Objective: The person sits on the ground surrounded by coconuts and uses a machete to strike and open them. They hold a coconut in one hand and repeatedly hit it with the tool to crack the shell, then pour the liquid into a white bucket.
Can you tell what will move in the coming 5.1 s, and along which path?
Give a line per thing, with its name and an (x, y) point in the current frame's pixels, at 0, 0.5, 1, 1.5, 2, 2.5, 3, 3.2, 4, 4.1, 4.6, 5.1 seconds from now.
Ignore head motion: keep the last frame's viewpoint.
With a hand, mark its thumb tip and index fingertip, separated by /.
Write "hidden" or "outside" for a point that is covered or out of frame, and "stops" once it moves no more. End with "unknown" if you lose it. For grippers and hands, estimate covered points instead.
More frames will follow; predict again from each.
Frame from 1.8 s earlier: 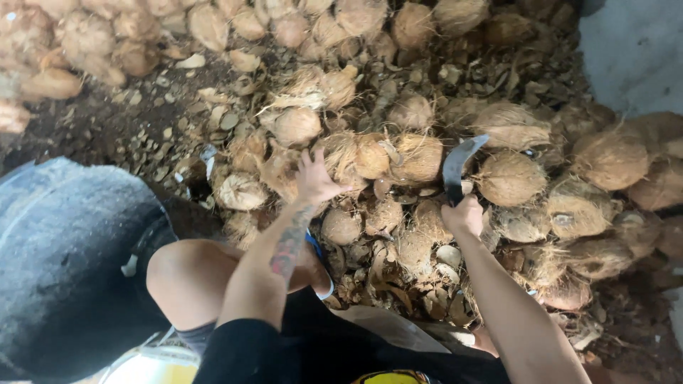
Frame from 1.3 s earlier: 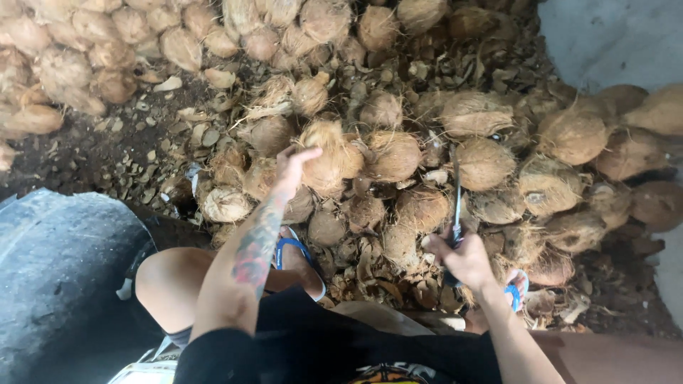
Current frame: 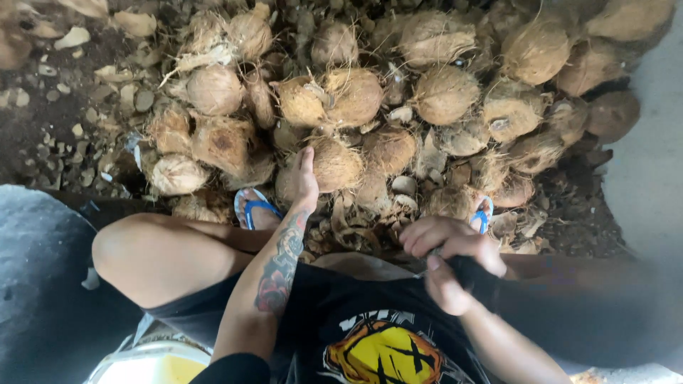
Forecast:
curved machete: (534, 299) (562, 277) (406, 140) (397, 101) (397, 95) stops
brown coconut: (332, 165) (324, 166) (302, 168) (329, 200) (350, 198) (371, 190) (365, 175) (366, 179) (352, 170) (351, 176) (342, 169) (346, 164)
tuft of coconut husk fibre: hidden hidden hidden hidden hidden (441, 109) (470, 117) (483, 121) (523, 133) (427, 154) (451, 174) (381, 132)
left hand: (311, 147)/(312, 146) (293, 149)/(293, 151) (261, 152)/(282, 149) (313, 157)/(317, 159) (361, 178)/(357, 168) (398, 173)/(391, 127) (363, 122)/(381, 132) (358, 153)/(371, 161) (334, 139)/(361, 153) (336, 147)/(359, 157) (313, 145)/(345, 156) (317, 150)/(347, 151)
right hand: (430, 259)/(440, 260) (417, 256)/(421, 261) (397, 195)/(409, 178) (396, 138)/(413, 126) (372, 131)/(354, 169) (494, 49)/(451, 117) (380, 181)/(351, 176) (367, 135)/(367, 165) (461, 125)/(463, 147) (336, 186)/(352, 167) (388, 174)/(391, 175) (379, 141)/(380, 150)

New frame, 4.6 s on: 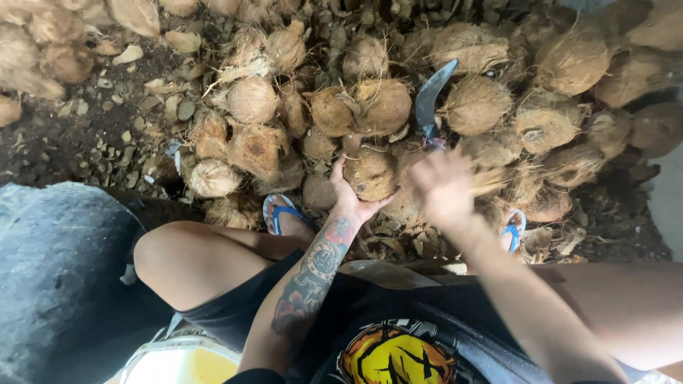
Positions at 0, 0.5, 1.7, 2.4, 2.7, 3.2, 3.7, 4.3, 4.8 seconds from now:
curved machete: (426, 107) (426, 107) (426, 107) (426, 107) (427, 109) (416, 148) (522, 315) (384, 228) (382, 219)
brown coconut: (370, 174) (375, 169) (205, 154) (268, 139) (315, 142) (333, 169) (343, 187) stops
tuft of coconut husk fibre: (482, 181) (411, 137) (178, 41) hidden hidden hidden hidden hidden hidden
left hand: (344, 150)/(374, 161) (347, 154)/(376, 156) (178, 143)/(193, 157) (249, 113)/(262, 116) (277, 114)/(311, 107) (312, 144)/(336, 144) (321, 168)/(339, 171) (321, 161)/(335, 164) (324, 163)/(337, 169)
right hand: (417, 180)/(420, 181) (409, 146)/(409, 156) (182, 36)/(218, 25) (376, 111)/(385, 87) (419, 159)/(444, 134) (402, 196)/(405, 204) (424, 271)/(420, 280) (390, 258)/(392, 263) (385, 260)/(389, 256)

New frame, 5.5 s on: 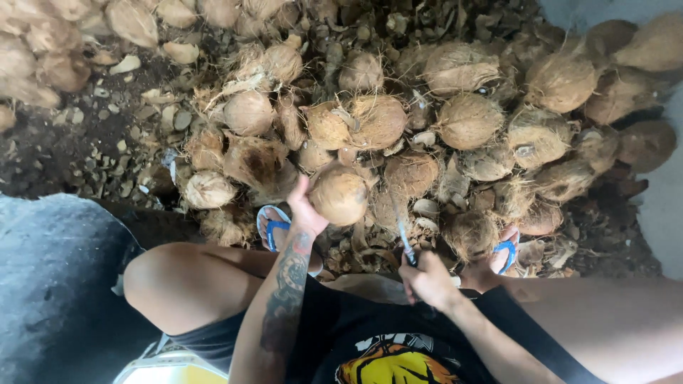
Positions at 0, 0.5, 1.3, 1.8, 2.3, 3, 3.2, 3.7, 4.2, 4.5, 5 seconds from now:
curved machete: (402, 229) (377, 237) (476, 264) (463, 241) (434, 234) (400, 257) (404, 240) (369, 236) (402, 251) (507, 268) (468, 286)
brown coconut: (338, 194) (343, 206) (338, 199) (338, 199) (343, 198) (340, 208) (339, 204) (340, 208) (337, 202) (342, 207) (342, 212)
left hand: (305, 168)/(327, 162) (333, 181)/(346, 192) (317, 178)/(335, 182) (317, 179)/(332, 179) (327, 179)/(337, 179) (327, 182)/(328, 186) (324, 179)/(333, 175) (328, 187)/(336, 191) (320, 182)/(333, 182) (330, 181)/(340, 180) (332, 191)/(337, 190)
right hand: (401, 274)/(407, 293) (393, 284)/(398, 291) (404, 297)/(407, 262) (397, 291)/(403, 295) (397, 288)/(395, 238) (390, 282)/(395, 276) (394, 279)/(399, 294) (378, 280)/(391, 301) (388, 280)/(393, 285) (399, 305)/(401, 301) (395, 304)/(392, 316)

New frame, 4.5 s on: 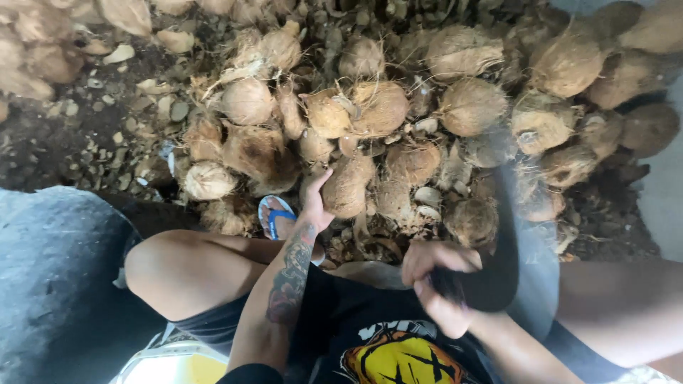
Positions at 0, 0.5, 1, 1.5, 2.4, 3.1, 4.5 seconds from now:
curved machete: (518, 245) (476, 265) (454, 215) (394, 208) (391, 230) (401, 216) (393, 204)
brown coconut: (344, 193) (344, 198) (345, 193) (346, 189) (339, 190) (347, 198) (331, 177)
left hand: (332, 167)/(341, 166) (334, 177)/(338, 177) (333, 170)/(339, 170) (327, 166)/(338, 164) (320, 167)/(337, 168) (331, 181)/(341, 181) (306, 162)/(323, 157)
right hand: (406, 287)/(408, 282) (401, 286)/(399, 298) (407, 276)/(411, 282) (401, 262)/(413, 269) (395, 268)/(405, 289) (401, 266)/(410, 273) (397, 255)/(407, 281)

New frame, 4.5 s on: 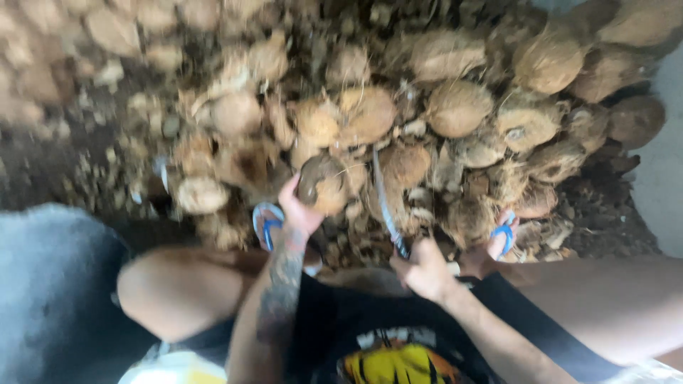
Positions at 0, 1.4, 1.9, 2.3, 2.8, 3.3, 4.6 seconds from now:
curved machete: (386, 208) (421, 241) (524, 321) (426, 222) (405, 216) (397, 213) (349, 233)
brown coconut: (323, 185) (332, 194) (327, 196) (330, 190) stops
left hand: (298, 171)/(315, 165) (315, 174)/(326, 173) (313, 180)/(321, 181) (314, 169)/(327, 171) (308, 170)/(322, 172) (310, 176)/(323, 176) (319, 172)/(322, 173)
right hand: (392, 259)/(404, 285) (387, 270)/(394, 260) (379, 255)/(385, 265) (401, 254)/(405, 263) (403, 262)/(405, 270) (399, 267)/(406, 273) (385, 275)/(393, 272)

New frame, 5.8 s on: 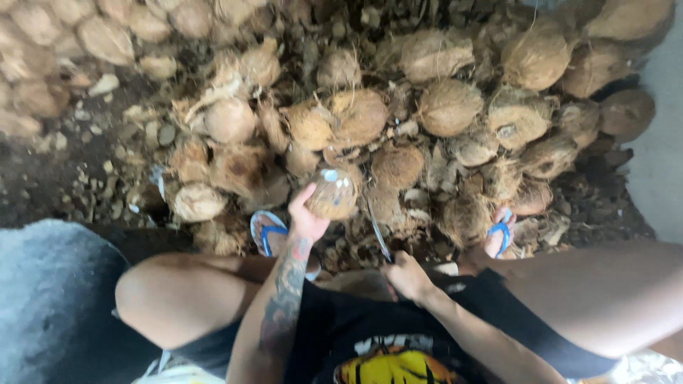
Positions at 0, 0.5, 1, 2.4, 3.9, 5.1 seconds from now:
curved machete: (377, 227) (384, 243) (369, 235) (484, 233) (408, 228) (454, 340)
left hand: (315, 181)/(324, 171) (311, 178)/(323, 176) (316, 175)/(325, 180) (310, 174)/(322, 176) (317, 185)/(323, 181) (329, 180)/(332, 191)
right hand: (378, 274)/(389, 293) (379, 273)/(384, 292) (375, 270)/(383, 293) (401, 269)/(410, 282) (392, 251)/(396, 275) (399, 274)/(396, 282)

